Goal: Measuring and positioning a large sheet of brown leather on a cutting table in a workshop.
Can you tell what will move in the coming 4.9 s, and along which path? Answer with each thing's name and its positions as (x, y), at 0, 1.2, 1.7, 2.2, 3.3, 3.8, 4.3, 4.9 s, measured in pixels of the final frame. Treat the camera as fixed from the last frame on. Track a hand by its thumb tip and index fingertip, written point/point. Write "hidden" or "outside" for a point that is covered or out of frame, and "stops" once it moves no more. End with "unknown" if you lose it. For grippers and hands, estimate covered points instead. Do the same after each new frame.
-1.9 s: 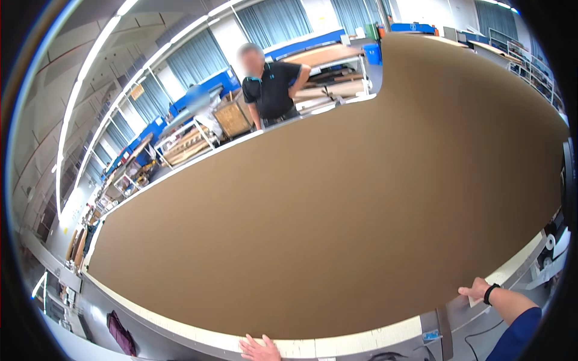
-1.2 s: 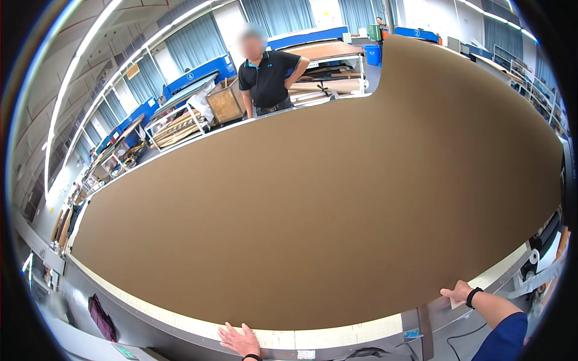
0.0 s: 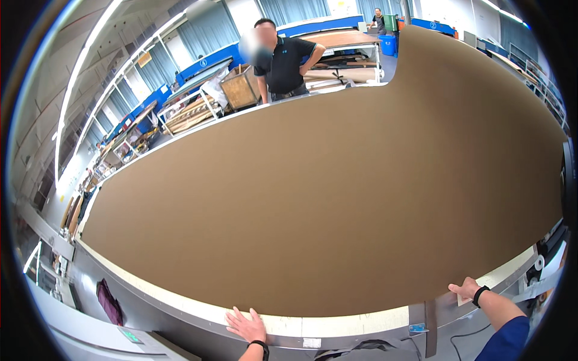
long metal straightedge: (431, 326) (431, 326) (431, 326) (433, 319) (431, 318) (433, 309) (432, 300) (432, 318)
left hand: (252, 311)/(233, 309) (144, 316)/(167, 269) (259, 335)/(256, 319) (244, 311)/(227, 306) (241, 309)/(223, 304) unknown
right hand: (450, 289)/(462, 289) (465, 275)/(430, 263) (403, 342)/(399, 337) (423, 341)/(441, 332) (427, 339)/(435, 334) (427, 339)/(436, 333) (430, 336)/(438, 329) (427, 338)/(435, 335)

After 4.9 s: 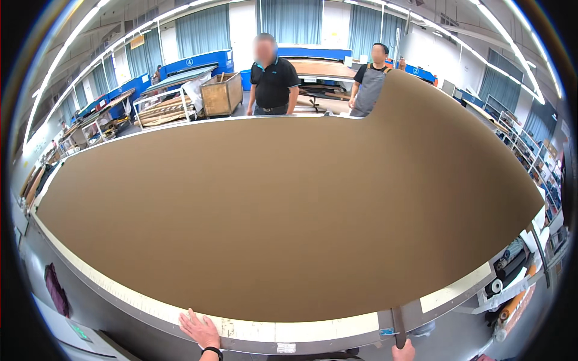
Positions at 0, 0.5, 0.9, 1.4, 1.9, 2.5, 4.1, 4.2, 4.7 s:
large brown leather sheet: (406, 194) (406, 194) (406, 194) (406, 194) (406, 194) (407, 201) (392, 190) (391, 190) (406, 194)
left hand: (204, 318)/(188, 311) (202, 319)/(187, 311) (203, 317)/(187, 310) (201, 314)/(186, 308) (291, 317)/(275, 301) (297, 321)/(282, 309) (306, 317)/(288, 308) (307, 318)/(289, 308) (300, 320)/(284, 310)
right hand: (396, 345)/(402, 342) (395, 345)/(401, 343) (394, 344)/(400, 343) (389, 345)/(399, 343) (441, 285)/(441, 289) (448, 272)/(443, 278) (445, 269)/(440, 278) stops

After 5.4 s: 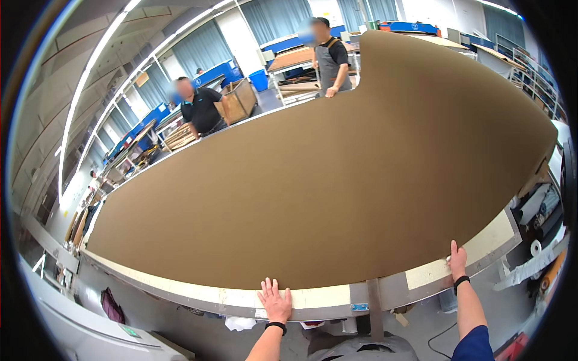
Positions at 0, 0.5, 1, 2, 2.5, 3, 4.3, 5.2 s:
large brown leather sheet: (406, 158) (407, 156) (412, 157) (411, 154) (414, 154) (417, 153) (420, 172) (396, 138)
long metal straightedge: (375, 307) (375, 307) (375, 307) (375, 307) (375, 307) (375, 307) (375, 307) (345, 200)
right hand: (454, 240)/(449, 252) (454, 241)/(450, 253) (454, 241)/(450, 253) (454, 242)/(451, 255) (454, 241)/(451, 255) (454, 241)/(451, 255) (458, 240)/(454, 254) (391, 326)/(393, 326)

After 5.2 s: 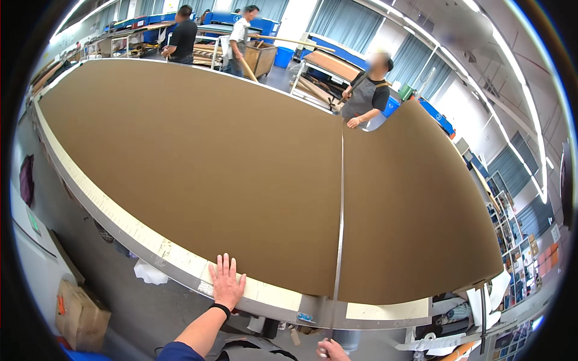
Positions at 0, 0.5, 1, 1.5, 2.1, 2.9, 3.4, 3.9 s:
large brown leather sheet: (415, 208) (415, 208) (415, 208) (438, 232) (418, 216) (342, 169) (263, 120) (163, 98)
left hand: (244, 276)/(231, 260) (242, 277)/(230, 260) (237, 275)/(227, 258) (210, 294)/(202, 279) outside (134, 350)/(138, 351) (77, 280)/(79, 284) (64, 246)/(66, 251)
right hand: (321, 342)/(323, 343) (322, 347)/(331, 343) (313, 333)/(324, 329) (342, 299)/(345, 292) (363, 277)/(364, 275) (310, 249)/(313, 251) (254, 223)/(262, 223) (153, 183)/(164, 184)

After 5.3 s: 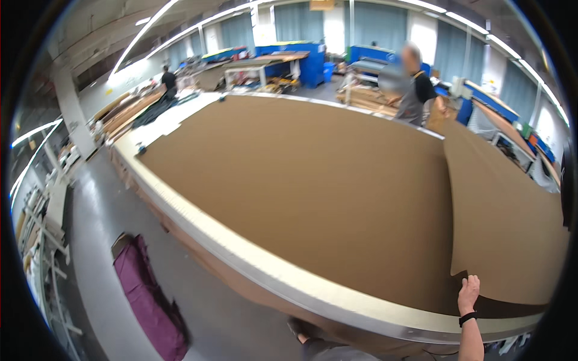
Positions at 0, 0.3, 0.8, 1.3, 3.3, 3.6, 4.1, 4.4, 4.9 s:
large brown leather sheet: (501, 226) (428, 191) (293, 155) (198, 131) (181, 124) (182, 127) (183, 128) (184, 132) (171, 129)
left hand: outside (213, 355)/(214, 357) (156, 313)/(159, 316) (140, 189)/(144, 188) (148, 146)/(150, 146) (148, 147)/(149, 150) (151, 155)/(152, 159) (152, 159)/(152, 163) (148, 147)/(150, 150)
right hand: (465, 281)/(467, 282) (398, 266)/(401, 268) (265, 207)/(268, 206) (179, 169)/(180, 169) (158, 157)/(158, 162) (157, 161)/(156, 166) (158, 169)/(156, 175) (160, 176)/(161, 178) (161, 155)/(165, 156)

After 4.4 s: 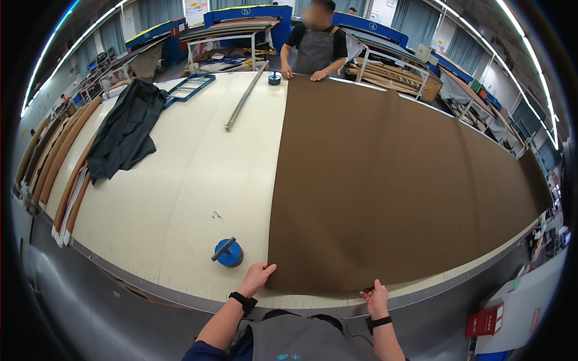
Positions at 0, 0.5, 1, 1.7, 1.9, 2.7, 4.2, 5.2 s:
large brown leather sheet: (388, 185) (388, 193) (391, 188) (372, 191) (374, 189) (389, 183) (413, 192) (399, 186)
blue round weight with handle: (228, 253) (228, 253) (228, 253) (228, 253) (228, 253) (228, 253) (293, 252) (282, 250)
left hand: (274, 265)/(275, 271) (276, 252)/(281, 254) (271, 271)/(265, 281) (287, 272)/(282, 280) (288, 274)/(282, 281) (283, 276)/(269, 283) (298, 246)/(293, 243) (286, 244)/(281, 241)
right hand: (377, 279)/(370, 280) (415, 250)/(408, 247) (388, 275)/(381, 281) (404, 267)/(399, 271) (404, 268)/(399, 272) (393, 272)/(390, 284) (387, 271)/(383, 281) (394, 272)/(390, 282)

